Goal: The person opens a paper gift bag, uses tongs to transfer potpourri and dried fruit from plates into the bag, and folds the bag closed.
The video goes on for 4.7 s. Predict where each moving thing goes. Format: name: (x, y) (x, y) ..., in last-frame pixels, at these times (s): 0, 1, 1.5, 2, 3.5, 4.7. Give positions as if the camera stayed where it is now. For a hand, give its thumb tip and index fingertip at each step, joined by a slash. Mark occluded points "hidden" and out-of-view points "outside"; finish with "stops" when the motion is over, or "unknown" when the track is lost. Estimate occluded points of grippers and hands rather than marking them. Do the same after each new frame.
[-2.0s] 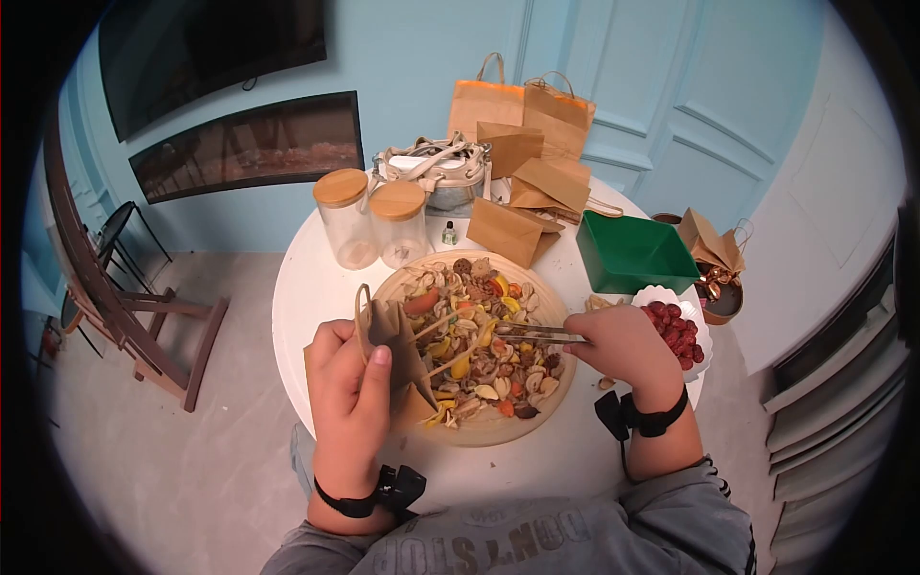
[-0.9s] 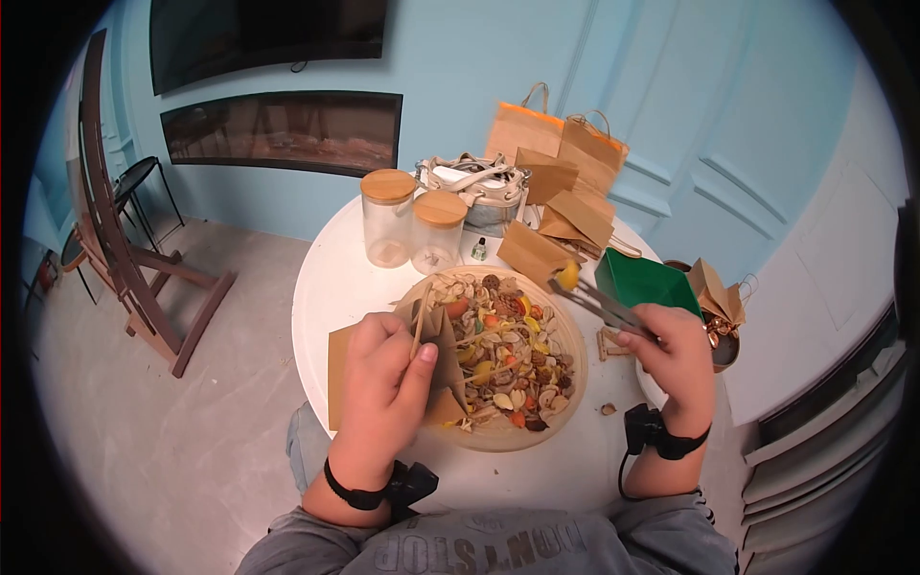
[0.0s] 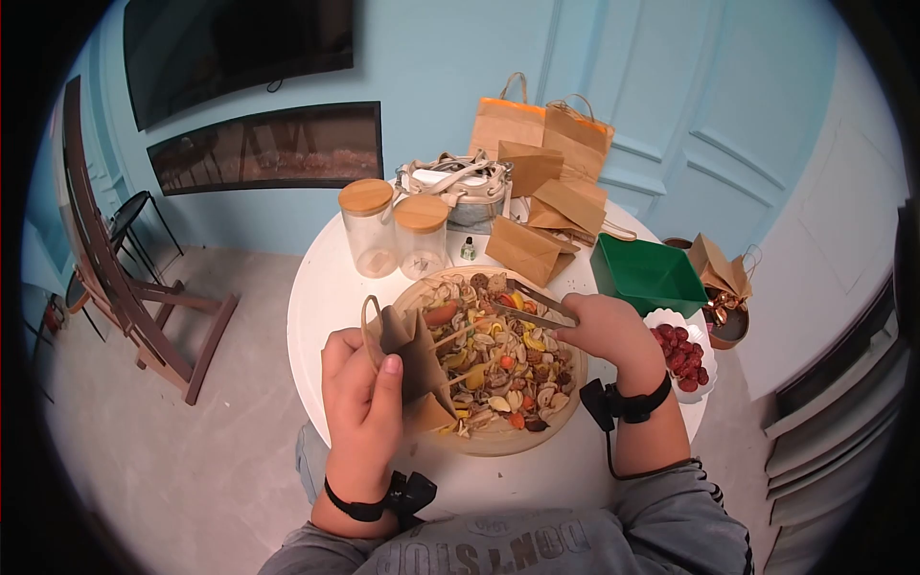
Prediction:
metal tongs: (535, 306) (536, 313) (574, 258) (551, 305) (593, 298) (555, 364)
round brown dried seed pod: hidden (493, 301) (517, 196) hidden hidden hidden
right hand: (557, 334)/(574, 317) (550, 336)/(566, 324) (582, 308)/(593, 279) (576, 351)/(589, 323) (621, 338)/(632, 316) (573, 385)/(588, 377)

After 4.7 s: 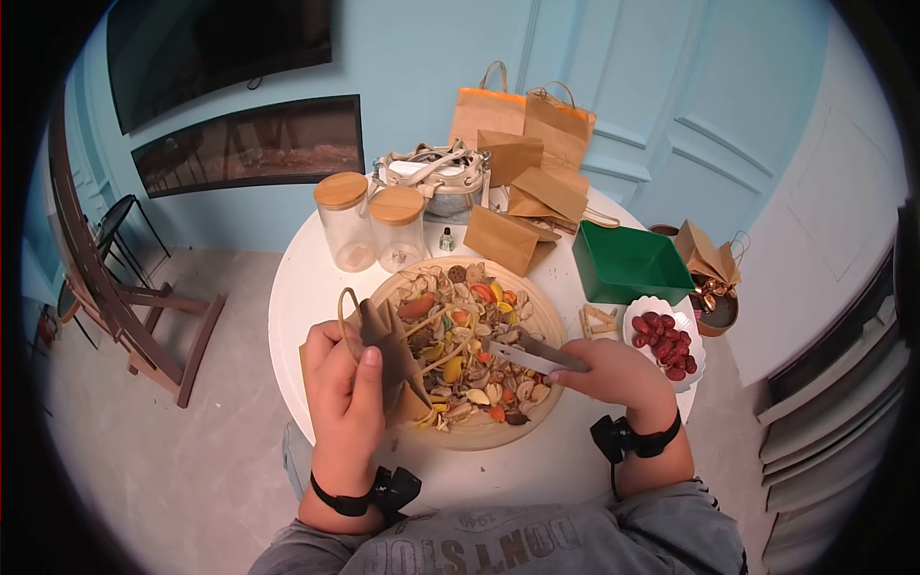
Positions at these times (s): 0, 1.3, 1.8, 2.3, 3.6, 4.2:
metal tongs: (535, 355) (544, 334) (515, 279) (524, 304) (546, 348) (547, 339)
orange and beige potpourri bunch: hidden (496, 325) (449, 262) hidden hidden hidden
right hand: (553, 377)/(569, 368) (561, 353)/(574, 346) (543, 314)/(556, 296) (552, 350)/(571, 325) (563, 369)/(579, 359) (562, 354)/(575, 349)

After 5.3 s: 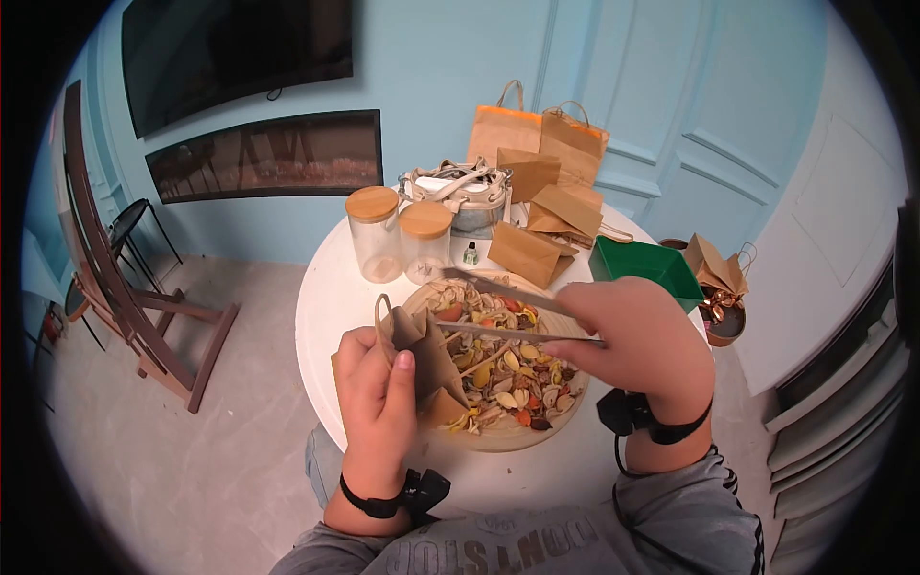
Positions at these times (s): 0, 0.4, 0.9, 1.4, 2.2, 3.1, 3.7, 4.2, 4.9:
metal tongs: (517, 313) (545, 328) (518, 318) (515, 349) (531, 330) (550, 297) (539, 298) (505, 340) (510, 332)
right hand: (549, 354)/(580, 327) (573, 354)/(596, 340) (533, 339)/(544, 332) (525, 366)/(542, 353) (546, 343)/(562, 338) (573, 329)/(595, 312) (553, 309)/(572, 304) (517, 356)/(532, 343) (525, 351)/(544, 344)

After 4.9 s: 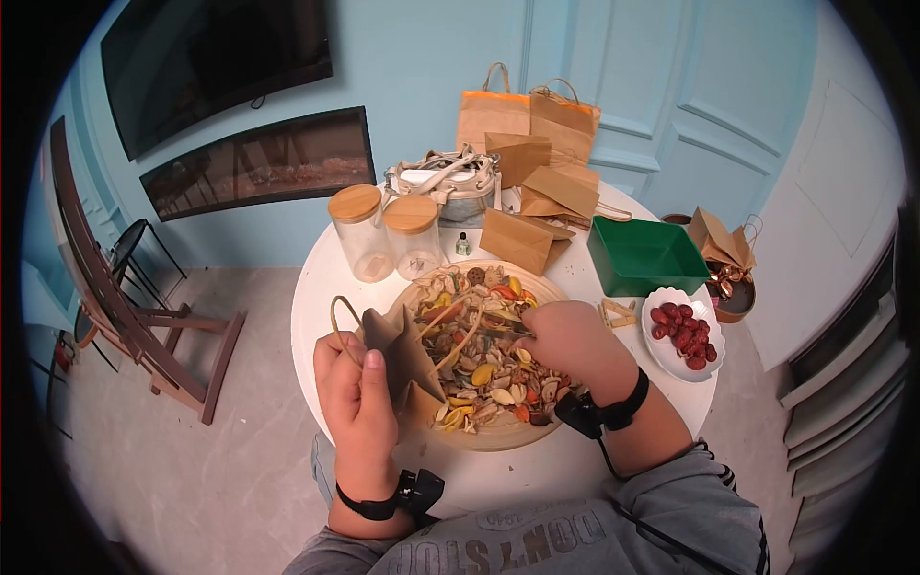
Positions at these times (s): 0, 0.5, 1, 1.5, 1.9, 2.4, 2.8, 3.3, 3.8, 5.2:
metal tongs: (503, 325) (512, 329) (521, 294) (478, 308) (532, 316) (504, 328) (499, 329) (505, 330) (538, 257) (483, 302)
right hand: (519, 344)/(540, 336) (528, 342)/(544, 335) (541, 314)/(564, 309) (510, 357)/(550, 337) (550, 344)/(577, 331) (523, 352)/(543, 332) (513, 349)/(531, 333) (525, 346)/(543, 338) (563, 294)/(597, 288) (499, 312)/(521, 299)

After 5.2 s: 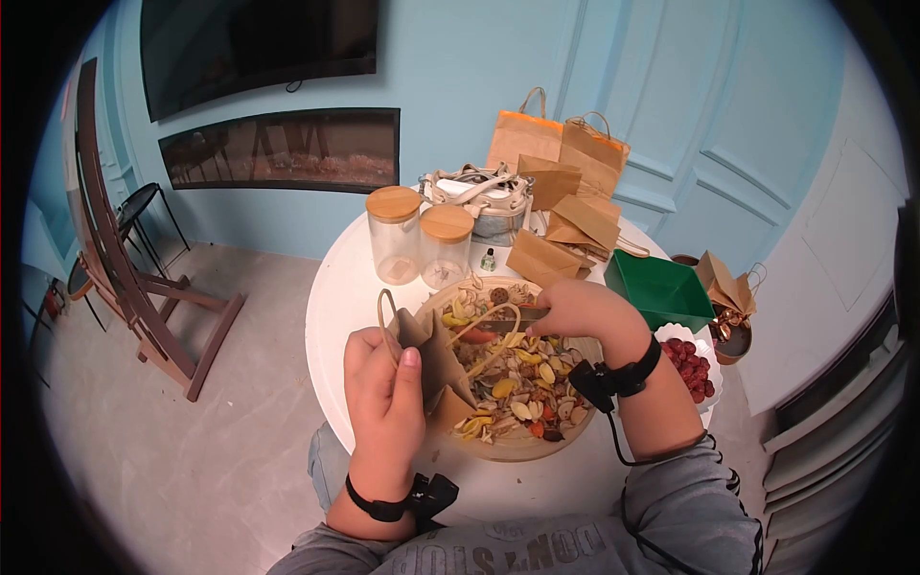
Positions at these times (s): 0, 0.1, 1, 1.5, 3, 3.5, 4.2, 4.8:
metal tongs: (513, 318) (517, 305) (505, 297) (503, 300) (519, 326) (529, 315) (517, 316) (538, 341)
right hand: (528, 328)/(547, 319) (533, 323)/(553, 314) (520, 319)/(536, 308) (521, 314)/(543, 323) (544, 343)/(561, 331) (545, 339)/(562, 325) (526, 330)/(538, 319) (558, 363)/(578, 349)

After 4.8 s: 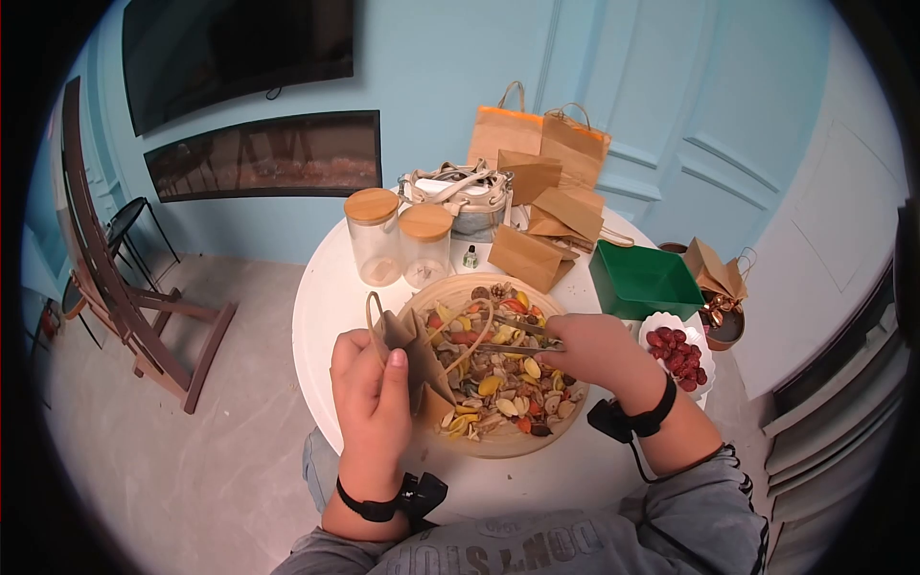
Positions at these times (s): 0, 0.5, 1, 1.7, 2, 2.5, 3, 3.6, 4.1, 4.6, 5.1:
metal tongs: (520, 336) (521, 313) (519, 316) (508, 322) (525, 292) (468, 357) (567, 299) (535, 320) (521, 319) (523, 340) (517, 340)
pale dried potpourri pieces: hidden hidden hidden (474, 316) (485, 280) (412, 342) hidden hidden hidden hidden hidden
right hand: (542, 358)/(561, 343) (538, 342)/(560, 327) (527, 338)/(537, 319) (536, 336)/(551, 327) (552, 314)/(574, 307) (512, 385)/(542, 362) (584, 339)/(606, 332) (546, 344)/(565, 334) (531, 342)/(554, 330) (538, 357)/(556, 345) (526, 355)/(543, 349)

